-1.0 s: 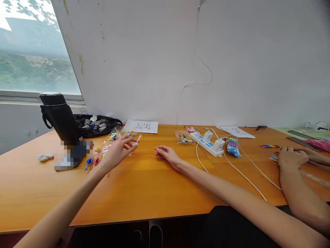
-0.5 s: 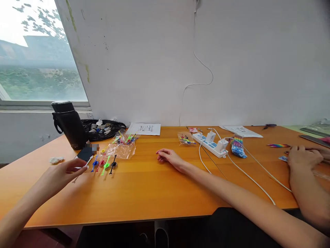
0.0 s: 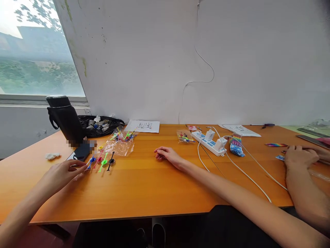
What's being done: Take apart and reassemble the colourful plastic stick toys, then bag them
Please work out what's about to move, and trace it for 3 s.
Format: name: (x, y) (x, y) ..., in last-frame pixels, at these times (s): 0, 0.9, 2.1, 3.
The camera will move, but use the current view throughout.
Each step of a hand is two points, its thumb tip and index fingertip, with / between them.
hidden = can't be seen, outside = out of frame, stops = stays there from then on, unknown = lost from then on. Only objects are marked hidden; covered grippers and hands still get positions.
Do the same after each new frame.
clear plastic bag: (120, 147) (120, 147) (129, 146) (154, 149)
left hand: (87, 165)/(85, 167) (151, 150)/(149, 155) (148, 146)/(147, 148) (158, 159)/(161, 139)
right hand: (156, 150)/(155, 153) (167, 147)/(166, 149) (161, 151)/(157, 145) (163, 147)/(164, 145)

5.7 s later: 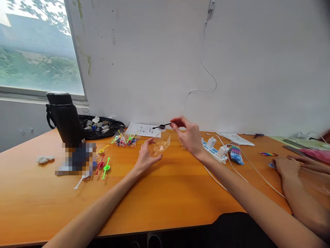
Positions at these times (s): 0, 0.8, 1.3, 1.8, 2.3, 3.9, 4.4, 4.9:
black plastic stick toy: (162, 127) (157, 156) (156, 155) (154, 156) (155, 155) (160, 153) stops
green plastic stick toy: (107, 167) (107, 167) (107, 165) (134, 144) (169, 140) (160, 156) stops
red plastic stick toy: (101, 165) (101, 165) (101, 165) (101, 165) (101, 165) (101, 165) (98, 164) (154, 129)
clear plastic bag: (160, 145) (162, 150) (165, 149) (158, 154) (163, 147) (168, 145) (166, 144) (165, 144)
right hand: (174, 125)/(170, 124) (165, 138)/(159, 139) (108, 180)/(103, 179) (142, 140)/(136, 141) (175, 132)/(173, 133) (122, 167)/(119, 167) (100, 178)/(99, 180) (167, 126)/(164, 125)

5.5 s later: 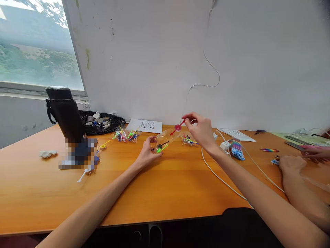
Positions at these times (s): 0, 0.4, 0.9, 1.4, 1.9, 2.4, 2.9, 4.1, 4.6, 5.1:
white plastic stick toy: (87, 171) (87, 171) (87, 171) (87, 171) (87, 171) (87, 171) (87, 171) (87, 171) (89, 169) (123, 146)
red plastic stick toy: (178, 127) (172, 137) (162, 146) (162, 146) (162, 146) (162, 146) (160, 144) hidden hidden hidden
blue plastic stick toy: (96, 160) (96, 160) (96, 160) (96, 160) (93, 155) (93, 162) (141, 124) (157, 143) stops
left hand: (161, 153)/(157, 138) (162, 153)/(158, 138) (162, 153)/(158, 139) (161, 152)/(157, 139) (161, 153)/(157, 141) (161, 153)/(157, 141) (160, 150)/(155, 140) (162, 148)/(155, 140) (162, 150)/(156, 141) (157, 146)/(156, 143)
right hand: (187, 120)/(182, 120) (182, 130)/(178, 130) (176, 130)/(169, 130) (120, 170)/(111, 169) (97, 166)/(98, 169) (96, 166)/(100, 165) (151, 120)/(147, 121) unknown

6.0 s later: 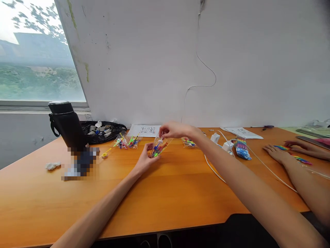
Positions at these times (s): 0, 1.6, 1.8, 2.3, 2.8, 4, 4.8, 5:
green plastic stick toy: (156, 154) hidden (154, 153) (155, 153) hidden (168, 168) (172, 170) (172, 168)
blue plastic stick toy: (156, 149) hidden (153, 148) (154, 149) (159, 150) (158, 167) (161, 169) (162, 167)
yellow plastic stick toy: (105, 155) (114, 144) (147, 131) (160, 142) (160, 145) (163, 162) (166, 163) (166, 161)
clear plastic bag: (159, 146) hidden (157, 145) (158, 146) (160, 146) (162, 163) (166, 165) (166, 164)
right hand: (165, 136)/(161, 138) (119, 148)/(119, 150) (145, 127)/(142, 127) (164, 134)/(160, 134) (166, 135)/(163, 137) (168, 151)/(170, 154) (171, 151)/(170, 147) (171, 150)/(171, 150)

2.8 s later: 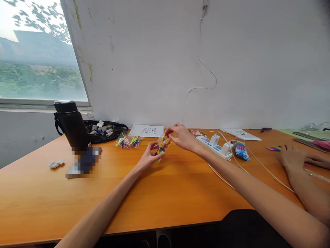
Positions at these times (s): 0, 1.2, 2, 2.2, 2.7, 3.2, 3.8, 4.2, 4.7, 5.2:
green plastic stick toy: hidden (169, 168) (173, 169) (174, 167) (174, 172) (175, 171) (172, 153) (183, 142) hidden hidden
blue plastic stick toy: (161, 149) (160, 166) (162, 168) (164, 167) (163, 172) (164, 170) (165, 156) (176, 142) (176, 144) hidden
yellow plastic stick toy: (162, 145) (164, 161) (168, 162) (169, 160) (169, 165) (170, 163) hidden hidden hidden hidden
clear plastic bag: (162, 146) (164, 163) (168, 165) (168, 163) (169, 167) (169, 166) (167, 152) (179, 138) (181, 141) (182, 141)
left hand: (163, 153)/(159, 145) (161, 149)/(162, 149) (162, 149)/(163, 147) (161, 149)/(162, 147) (162, 150)/(163, 147) (160, 150)/(162, 152) (157, 147)/(156, 139) (157, 150)/(157, 145) (158, 152)/(161, 150) (144, 151)/(143, 145)
right hand: (168, 135)/(165, 137) (170, 151)/(171, 154) (172, 151)/(171, 147) (173, 151)/(172, 150) (174, 150)/(173, 150) (176, 149)/(172, 151) (171, 156)/(168, 149) (181, 142)/(178, 137) (179, 142)/(176, 138) (175, 148)/(171, 150)

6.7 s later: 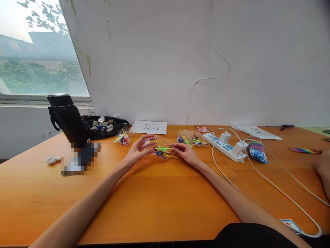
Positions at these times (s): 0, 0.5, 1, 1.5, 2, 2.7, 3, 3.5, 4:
clear plastic bag: (159, 147) (153, 143) (144, 138) (130, 140) (128, 141) stops
green plastic stick toy: (163, 149) (170, 156) (171, 158) (170, 160) (172, 161) (180, 159) (179, 161) (183, 153) (170, 149)
blue plastic stick toy: (159, 153) (167, 177) stops
red plastic stick toy: hidden hidden (164, 161) (164, 161) (164, 161) (169, 167) (167, 172) (162, 183) (162, 183)
black plastic stick toy: hidden hidden (167, 166) (167, 166) (167, 166) (170, 171) (167, 183) stops
yellow plastic stick toy: hidden hidden (166, 156) (166, 157) (169, 160) (175, 168) (172, 175) (173, 179) (169, 177)
left hand: (154, 149)/(155, 137) (147, 142)/(149, 130) (128, 132)/(131, 122) (122, 136)/(121, 130) (118, 138)/(116, 133) (171, 160)/(175, 161) (173, 167)/(176, 169) (176, 174)/(181, 175) (167, 151)/(168, 150)
right hand: (173, 148)/(168, 146) (171, 152)/(166, 151) (170, 156)/(167, 157) (170, 157)/(167, 158) (170, 157)/(169, 159) (175, 150)/(170, 156) (174, 150)/(170, 158) (178, 143)/(176, 153) (173, 150)/(171, 147)

